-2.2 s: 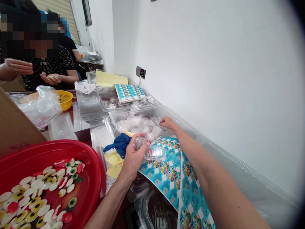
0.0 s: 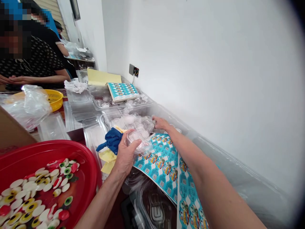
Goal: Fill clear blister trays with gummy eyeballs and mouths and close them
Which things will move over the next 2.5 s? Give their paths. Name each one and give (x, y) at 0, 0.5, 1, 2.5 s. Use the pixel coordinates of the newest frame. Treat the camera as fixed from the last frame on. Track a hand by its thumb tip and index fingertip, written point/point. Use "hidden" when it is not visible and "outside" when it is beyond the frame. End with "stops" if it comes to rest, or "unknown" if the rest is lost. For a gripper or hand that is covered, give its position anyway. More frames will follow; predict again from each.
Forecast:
left hand: (143, 139)/(135, 131) (143, 139)/(135, 130) (142, 138)/(135, 130) (139, 133)/(137, 130)
right hand: (155, 126)/(152, 120) (154, 125)/(153, 121) (152, 116)/(152, 118) (138, 143)/(140, 127)

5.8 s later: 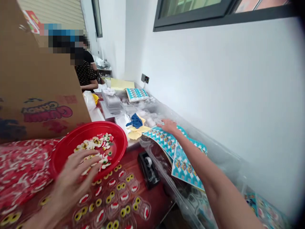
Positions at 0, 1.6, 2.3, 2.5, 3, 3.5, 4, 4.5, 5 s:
stack of blue printed sticker sheets: (166, 139) (177, 131) stops
right hand: (159, 124)/(163, 122) (153, 140)/(152, 131) (152, 125)/(150, 122) (154, 118)/(152, 118) (158, 120)/(159, 112) (152, 121)/(153, 121) (158, 119)/(160, 117) (158, 119)/(160, 120) (153, 120)/(152, 117)

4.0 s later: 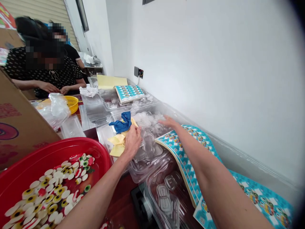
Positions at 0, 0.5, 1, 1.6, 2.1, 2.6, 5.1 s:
left hand: (140, 128)/(139, 131) (140, 129)/(140, 133) (150, 135)/(145, 129) (149, 133)/(147, 135) (144, 129)/(145, 132) (146, 131)/(146, 133) (139, 125)/(133, 120)
right hand: (158, 123)/(159, 120) (157, 125)/(160, 125) (151, 124)/(149, 120) (160, 124)/(159, 124) (156, 125)/(157, 125) (154, 124)/(154, 122) unknown

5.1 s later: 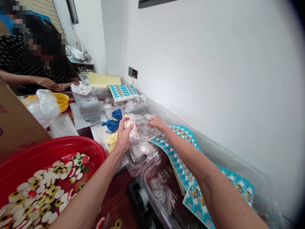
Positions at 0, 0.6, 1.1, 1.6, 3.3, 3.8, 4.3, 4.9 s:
left hand: (135, 125)/(129, 119) (140, 126)/(133, 122) (142, 124)/(136, 123) (143, 127)/(138, 126) unknown

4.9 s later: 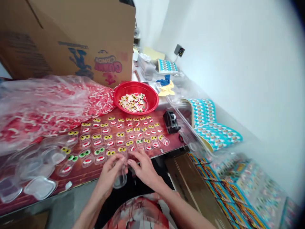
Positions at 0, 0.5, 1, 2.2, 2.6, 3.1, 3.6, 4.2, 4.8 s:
small stack of clear lids: (120, 173) (156, 157) (146, 151) (151, 142) (148, 143) (149, 142) (150, 142) (149, 142) (147, 142)
blister tray with gummy eyes and mouth: (163, 140) (163, 140) (162, 139) (170, 140) stops
left hand: (126, 159)/(124, 159) (164, 146)/(159, 149) (143, 143)/(147, 142) (151, 137)/(148, 136) (151, 144)/(145, 135) (151, 146)/(148, 137) (152, 144)/(150, 137) (151, 143)/(149, 137) (149, 143)/(148, 138)
right hand: (129, 162)/(127, 154) (164, 154)/(162, 145) (163, 141)/(163, 136) (155, 146)/(154, 148) (153, 144)/(152, 145) (151, 142)/(151, 144) (151, 141)/(151, 143) (150, 140)/(150, 143) (148, 141)/(149, 144)

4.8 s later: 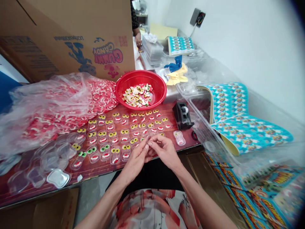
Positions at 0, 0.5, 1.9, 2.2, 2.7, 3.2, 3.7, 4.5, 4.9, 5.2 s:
small stack of clear lids: (148, 144) (147, 141) (146, 139) (146, 139) (146, 141) (146, 141) (145, 142) (143, 146) stops
left hand: (150, 145)/(151, 138) (149, 144)/(148, 135) (149, 144)/(146, 133) (148, 144)/(145, 132) (149, 144)/(147, 133) (148, 144)/(146, 133) (147, 143)/(146, 134) (142, 148)/(149, 141) (140, 153)/(144, 144) (141, 153)/(144, 146)
right hand: (148, 143)/(150, 145) (148, 143)/(150, 136) (152, 142)/(145, 136) (149, 141)/(147, 140) (146, 142)/(147, 144) (145, 142)/(147, 144) (144, 142)/(145, 143) (145, 145)/(144, 148) (143, 149)/(143, 151) (145, 151)/(145, 152)

